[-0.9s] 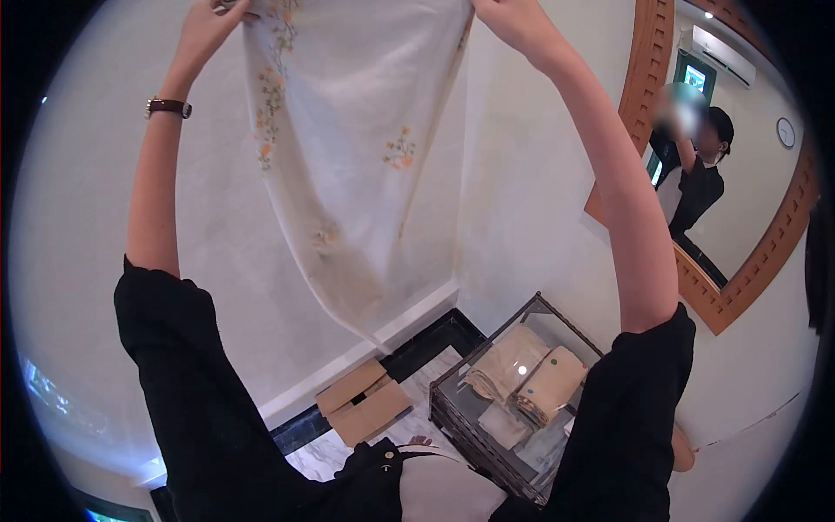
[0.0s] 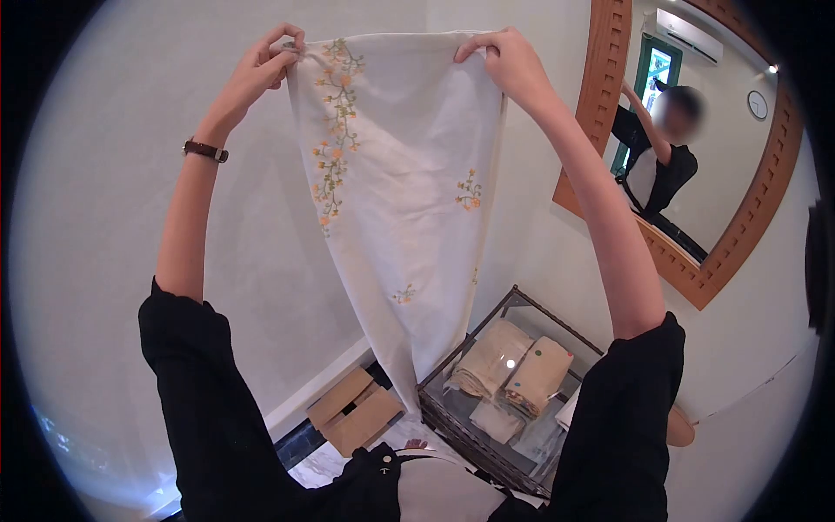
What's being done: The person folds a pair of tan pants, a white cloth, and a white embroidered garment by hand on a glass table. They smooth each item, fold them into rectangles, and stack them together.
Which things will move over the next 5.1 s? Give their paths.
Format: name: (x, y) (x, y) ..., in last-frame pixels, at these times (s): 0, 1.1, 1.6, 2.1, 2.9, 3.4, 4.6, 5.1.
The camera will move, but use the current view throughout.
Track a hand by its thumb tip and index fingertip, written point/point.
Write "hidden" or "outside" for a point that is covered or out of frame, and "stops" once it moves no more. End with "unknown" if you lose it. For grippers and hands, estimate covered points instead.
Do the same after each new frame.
white embroidered cloth: (402, 196) (412, 218) (410, 232) (393, 216) (452, 192) (611, 327) (574, 362) (529, 309)
left hand: (296, 54)/(300, 57) (396, 109)/(402, 89) (386, 130)/(411, 118) (346, 114)/(359, 105) (452, 100)/(458, 82) (717, 346)/(733, 318) (685, 408)/(709, 367) (470, 289)/(480, 282)
right hand: (490, 51)/(466, 49) (408, 71)/(405, 72) (405, 111)/(411, 129) (434, 105)/(440, 123) (557, 79)/(552, 85) (738, 257)/(741, 272) (762, 293)/(763, 317) (562, 230)/(560, 242)

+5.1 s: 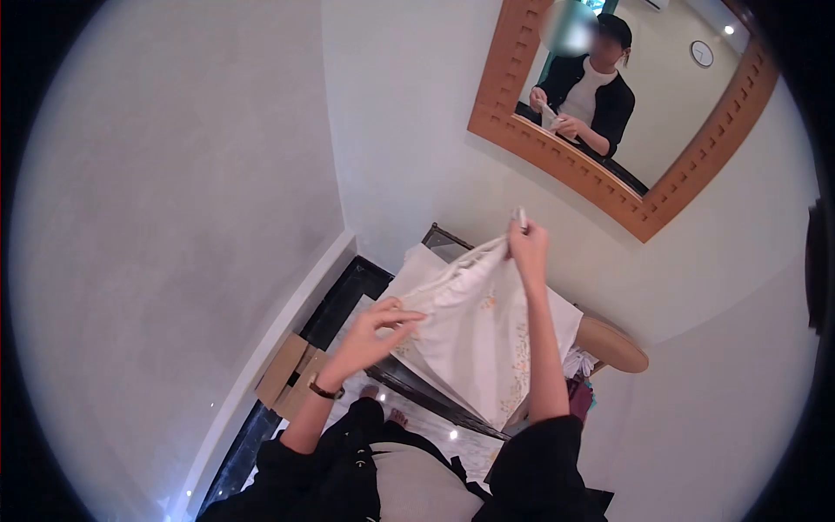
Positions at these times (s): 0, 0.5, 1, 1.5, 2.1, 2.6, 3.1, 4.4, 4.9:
white embroidered cloth: (483, 333) (403, 295) (437, 322) (440, 328) (460, 339) (458, 349) (465, 350) (513, 360) (517, 369)
left hand: (414, 329)/(424, 316) (327, 266)/(339, 268) (363, 311)/(372, 326) (352, 304)/(360, 311) (365, 325)/(366, 327) (368, 327)/(366, 327) (372, 334)/(366, 328) (531, 405)/(534, 386) (536, 432)/(544, 415)
right hand: (513, 219)/(509, 231) (401, 209)/(419, 195) (471, 348)/(496, 336) (499, 374)/(497, 375) (564, 382)/(565, 376) (534, 403)/(532, 406) (557, 381)/(579, 369) (573, 380)/(546, 369) (553, 380)/(563, 365)

